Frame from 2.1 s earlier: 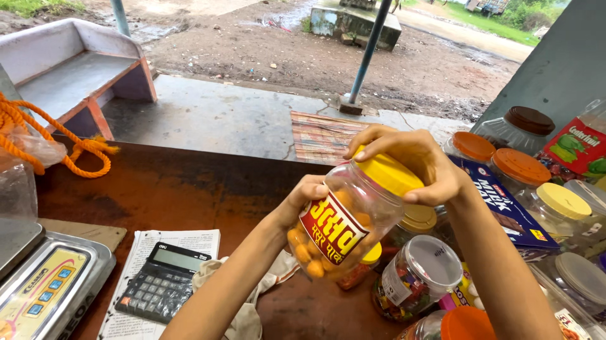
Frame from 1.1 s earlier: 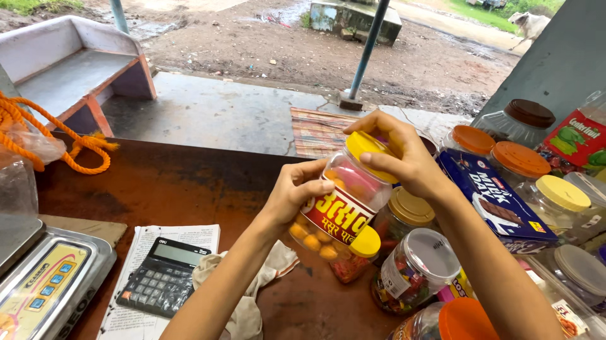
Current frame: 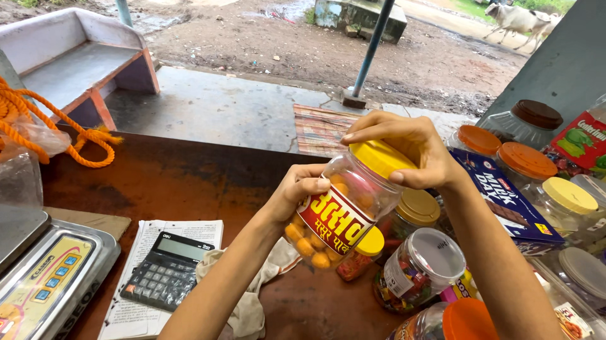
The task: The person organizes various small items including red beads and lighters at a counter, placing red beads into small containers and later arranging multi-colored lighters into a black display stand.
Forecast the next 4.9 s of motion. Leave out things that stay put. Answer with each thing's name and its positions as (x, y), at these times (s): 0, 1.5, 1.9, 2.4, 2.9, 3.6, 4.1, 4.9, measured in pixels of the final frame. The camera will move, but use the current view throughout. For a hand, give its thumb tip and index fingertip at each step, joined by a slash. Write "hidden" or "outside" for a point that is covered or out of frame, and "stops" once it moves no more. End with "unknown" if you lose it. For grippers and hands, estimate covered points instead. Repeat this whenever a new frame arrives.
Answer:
clear sweets jar with yellow lid and red label: (345, 205) (343, 203) (348, 209) (346, 209) (369, 210) (454, 231) (460, 220) (460, 220)
left hand: (325, 183)/(349, 179) (336, 187)/(339, 172) (347, 204)/(333, 178) (335, 194)/(339, 183) (362, 199)/(356, 179) (456, 245)/(449, 195) (350, 153)/(347, 146) (358, 165)/(346, 149)
right hand: (395, 179)/(353, 140) (369, 169)/(351, 139) (363, 153)/(351, 147) (352, 158)/(345, 148) (374, 153)/(390, 148) (456, 191)/(486, 181) (444, 226)/(467, 200) (344, 312)/(350, 299)

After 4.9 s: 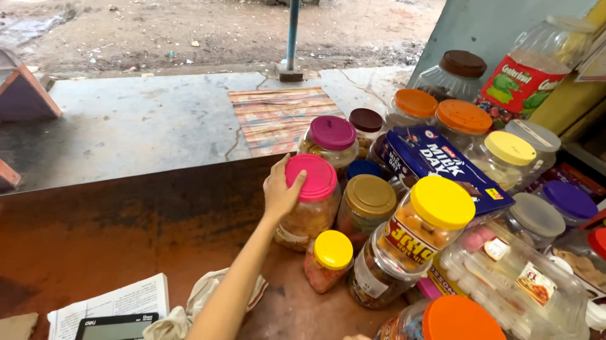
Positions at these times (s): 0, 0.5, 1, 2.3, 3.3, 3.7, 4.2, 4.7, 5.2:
crumpled beige cloth: (204, 307) (194, 319) (262, 331) outside hidden hidden hidden hidden hidden
left hand: (304, 173)/(287, 156) outside/(226, 306) outside/(265, 339) outside unknown

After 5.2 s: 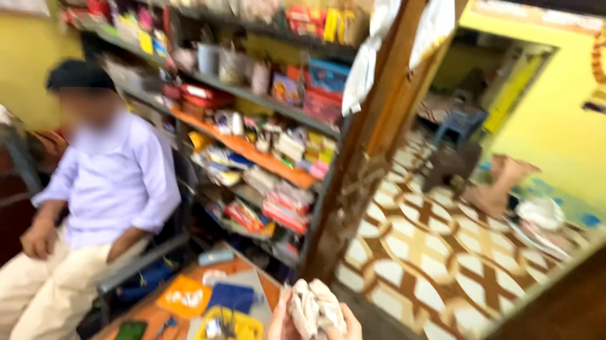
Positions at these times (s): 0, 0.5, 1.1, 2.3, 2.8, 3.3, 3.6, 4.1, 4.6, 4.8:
crumpled beige cloth: (314, 310) (335, 279) (332, 201) (352, 50) (348, 52) stops
black tray of multicolored lighters: hidden hidden (316, 8) (316, 8) (311, 19) (312, 20) (313, 20) (314, 20) (321, 16) (322, 16)
left hand: (281, 299)/(297, 285) (257, 264)/(262, 261) (274, 192)/(274, 188) (302, 15)/outside (312, 32)/(300, 7) (310, 28)/(320, 3) (307, 42)/(311, 29) (307, 41)/(307, 34) (309, 41)/(313, 32) (313, 40)/(321, 28)
right hand: (322, 317)/(324, 300) (331, 278)/(329, 264) (333, 203)/(337, 198) (327, 54)/(337, 28) (326, 53)/(334, 31) stops

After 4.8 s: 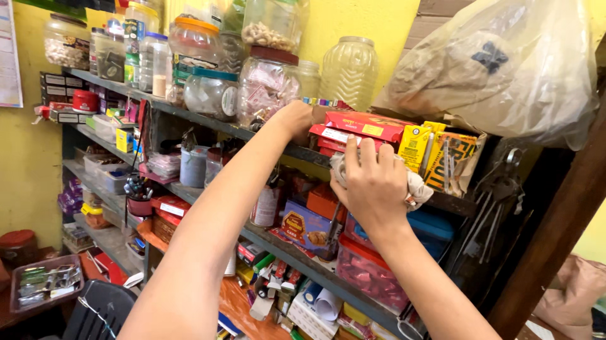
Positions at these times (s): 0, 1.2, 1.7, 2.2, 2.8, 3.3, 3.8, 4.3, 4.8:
crumpled beige cloth: (383, 179) (381, 183) (386, 186) (386, 191) (353, 279) outside outside outside outside
black tray of multicolored lighters: (324, 110) (336, 108) (343, 97) (353, 75) hidden outside outside outside outside
left hand: (316, 138)/(329, 121) (315, 116)/(319, 114) (314, 95)/(318, 96) (321, 95)/(322, 79) (310, 152)/(313, 141) outside outside outside unknown
right hand: (337, 174)/(353, 138) (338, 179)/(354, 148) (343, 181)/(357, 154) (340, 184)/(357, 160) (368, 197)/(376, 185) outside/(333, 334) outside outside outside

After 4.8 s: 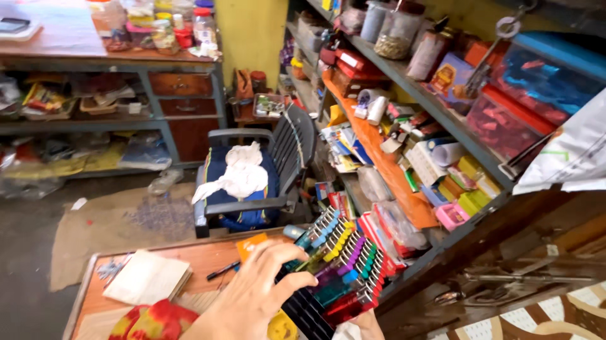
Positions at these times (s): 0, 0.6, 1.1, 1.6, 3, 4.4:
crumpled beige cloth: (348, 332) hidden hidden hidden outside outside
black tray of multicolored lighters: (333, 269) (249, 307) (169, 283) (61, 303) outside outside
left hand: (294, 319)/(312, 277) outside/(223, 259) (130, 302)/(125, 238) (20, 321)/outside outside outside
right hand: (338, 291)/(341, 254) (261, 309)/(265, 272) (201, 303)/(205, 272) (119, 312)/(116, 285) outside outside

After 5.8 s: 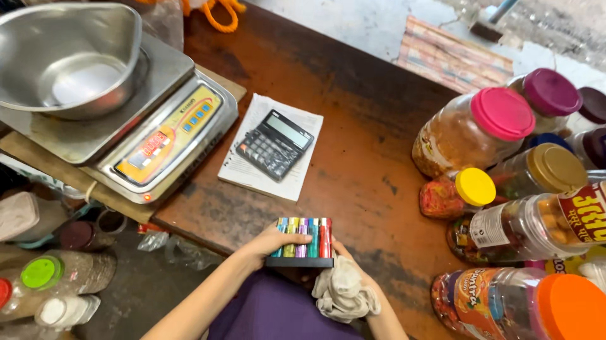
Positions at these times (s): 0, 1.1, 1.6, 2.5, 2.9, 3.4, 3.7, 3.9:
crumpled beige cloth: (345, 291) (367, 246) (369, 245) (369, 245) (369, 245) (364, 251) (363, 243) (366, 252)
black tray of multicolored lighters: (300, 243) (315, 239) (310, 237) (319, 249) (319, 249) (315, 251) stops
bunch of blue and yellow lighters: hidden hidden hidden (301, 199) (298, 204) (290, 210) (292, 204) (292, 204)
red lighter: hidden hidden hidden hidden (341, 228) (346, 222) (338, 212) (333, 208)
left hand: (309, 240)/(312, 234) (318, 226)/(317, 227) (310, 219)/(309, 224) (306, 206)/(296, 195) (304, 208)/(296, 196) (277, 199)/(277, 194) (264, 223)/(266, 205) (283, 230)/(280, 208)
right hand: (337, 247)/(320, 243) (325, 231)/(329, 204) (323, 238)/(315, 215) (329, 241)/(323, 228) (328, 236)/(323, 229) (337, 216)/(341, 226) (343, 204)/(348, 218) (342, 212)/(356, 223)

